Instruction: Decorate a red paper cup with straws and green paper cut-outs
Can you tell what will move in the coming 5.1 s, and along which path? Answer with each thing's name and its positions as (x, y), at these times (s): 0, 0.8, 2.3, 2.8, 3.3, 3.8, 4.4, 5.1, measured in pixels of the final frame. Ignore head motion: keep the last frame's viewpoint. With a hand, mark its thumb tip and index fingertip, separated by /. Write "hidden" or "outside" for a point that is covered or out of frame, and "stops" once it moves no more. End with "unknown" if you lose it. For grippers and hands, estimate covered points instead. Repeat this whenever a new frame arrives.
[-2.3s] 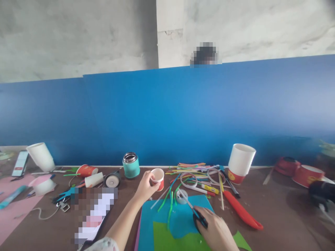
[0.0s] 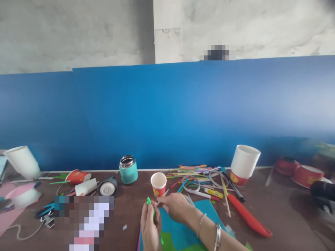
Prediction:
bunch of green straws: hidden (174, 210) (186, 216) (186, 217) (183, 217) (185, 216) (187, 206) (181, 199)
right hand: (166, 204)/(161, 205) (173, 202)/(175, 206) (180, 192)/(177, 190) (180, 194)/(175, 190) (180, 191)/(175, 192) (181, 189)/(181, 197) (181, 189)/(181, 197) (178, 188)/(177, 199)

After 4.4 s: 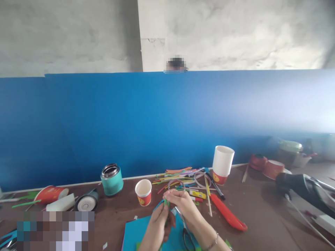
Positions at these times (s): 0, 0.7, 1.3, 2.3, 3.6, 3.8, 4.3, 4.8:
bunch of green straws: (167, 212) (162, 205) (159, 202) (155, 199) (155, 202) (156, 202) (154, 203) (150, 200)
roll of clear tape: hidden (171, 211) (171, 211) (169, 197) (167, 203) (167, 205) (165, 201) (163, 201)
left hand: (171, 202)/(176, 217) (168, 200)/(169, 213) (161, 195)/(163, 206) (165, 199)/(160, 192) (166, 200)/(165, 195) (165, 198)/(165, 194) (162, 199)/(161, 194) (159, 197)/(160, 194)
right hand: (165, 195)/(165, 203) (162, 193)/(162, 206) (183, 195)/(179, 196) (172, 194)/(169, 195) (169, 199)/(170, 210) (169, 193)/(172, 211) (169, 200)/(168, 209) (170, 204)/(166, 208)

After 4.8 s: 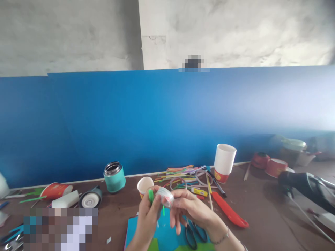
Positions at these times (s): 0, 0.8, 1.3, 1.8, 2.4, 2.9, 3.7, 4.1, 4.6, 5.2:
bunch of green straws: (152, 197) (153, 199) (153, 198) (154, 201) (153, 201) (155, 205) (154, 196) (160, 204) (165, 209) (159, 202)
left hand: (161, 194)/(161, 191) (163, 196)/(163, 189) (162, 196)/(164, 190) (163, 197)/(163, 190) (159, 197)/(162, 190) (160, 200)/(161, 192) (164, 192)/(165, 188) (159, 202)/(164, 188) (158, 207)/(166, 191) (160, 200)/(164, 191)
right hand: (172, 201)/(168, 205) (171, 199)/(166, 208) (171, 198)/(163, 206) (170, 196)/(167, 210) (168, 201)/(163, 209) (169, 204)/(163, 212) (167, 196)/(165, 204) (169, 201)/(167, 207) (170, 202)/(169, 211) (171, 204)/(164, 213)

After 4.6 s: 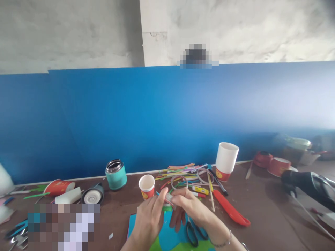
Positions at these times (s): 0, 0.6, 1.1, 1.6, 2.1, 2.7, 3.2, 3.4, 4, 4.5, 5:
bunch of green straws: (166, 206) (160, 200) (159, 199) (160, 202) (161, 204) (159, 195) (155, 193) (159, 197) (157, 195) (159, 197) (158, 198)
roll of clear tape: (169, 198) (168, 196) (168, 196) (168, 197) (166, 198) (167, 194) (163, 192) (166, 194) (164, 194) (167, 197) (167, 196)
left hand: (159, 204)/(167, 189) (162, 198)/(165, 189) (162, 197)/(164, 188) (161, 200)/(164, 189) (161, 200)/(164, 189) (164, 193)/(165, 183) (163, 190)/(164, 187) (164, 195)/(165, 184) (165, 190)/(168, 192) (166, 194)/(167, 187) (165, 193)/(167, 188)
right hand: (171, 200)/(171, 209) (172, 202)/(165, 211) (172, 204)/(165, 209) (169, 202)/(168, 212) (164, 197)/(165, 214) (167, 194)/(166, 203) (167, 195)/(163, 202) (167, 195)/(166, 205) (168, 197)/(165, 202) (170, 199)/(168, 207) (171, 200)/(169, 207)

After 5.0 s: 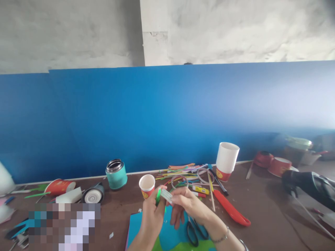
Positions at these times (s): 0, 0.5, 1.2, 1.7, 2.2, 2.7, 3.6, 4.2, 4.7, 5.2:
bunch of green straws: (159, 197) (158, 196) (155, 192) (158, 193) (161, 195) (159, 195) (167, 193) (168, 194) stops
roll of clear tape: (167, 196) (167, 196) (164, 194) (171, 195) (172, 198) (175, 199) (177, 185) (177, 184) (176, 195) (179, 199)
left hand: (165, 193)/(167, 188) (163, 193)/(166, 188) (168, 193)/(163, 181) (169, 194)/(167, 198) (167, 192)/(165, 201) (168, 192)/(163, 201) (171, 191)/(168, 204) (173, 192)/(174, 203) (172, 192)/(169, 205) (174, 194)/(175, 205)
right hand: (171, 200)/(169, 207) (174, 202)/(162, 202) (165, 204)/(162, 204) (169, 202)/(174, 208) (170, 202)/(174, 206) (172, 199)/(168, 200) (176, 183)/(174, 190) (176, 182)/(174, 188) (172, 192)/(176, 204) (174, 190)/(178, 203)

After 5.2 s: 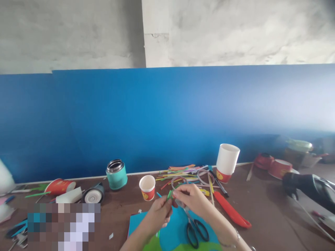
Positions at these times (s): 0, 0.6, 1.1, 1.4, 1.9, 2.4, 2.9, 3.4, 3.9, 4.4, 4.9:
bunch of green straws: (169, 197) (173, 202) (167, 195) (168, 195) (170, 195) (168, 195) (170, 196) (173, 203) (166, 195) (172, 201) (172, 203)
roll of clear tape: (180, 200) (178, 187) (178, 192) (179, 195) (179, 201) (179, 207) (181, 206) (177, 210) (181, 213) (179, 203) (169, 194)
left hand: (175, 195)/(175, 206) (179, 204)/(178, 215) (171, 193)/(171, 206) (169, 198)/(171, 207) (168, 200)/(172, 203) (171, 195)/(170, 207) (171, 193)/(166, 204) (177, 201)/(174, 214) (166, 190)/(165, 199) (173, 198)/(169, 207) (176, 206)/(169, 213)
right hand: (174, 191)/(178, 205) (176, 184)/(177, 194) (174, 188)/(178, 200) (171, 194)/(172, 206) (171, 193)/(177, 207) (170, 195)/(172, 203) (173, 202)/(174, 205) (179, 182)/(170, 197) (176, 204)/(170, 205) (178, 208)/(167, 198) (174, 198)/(167, 186)

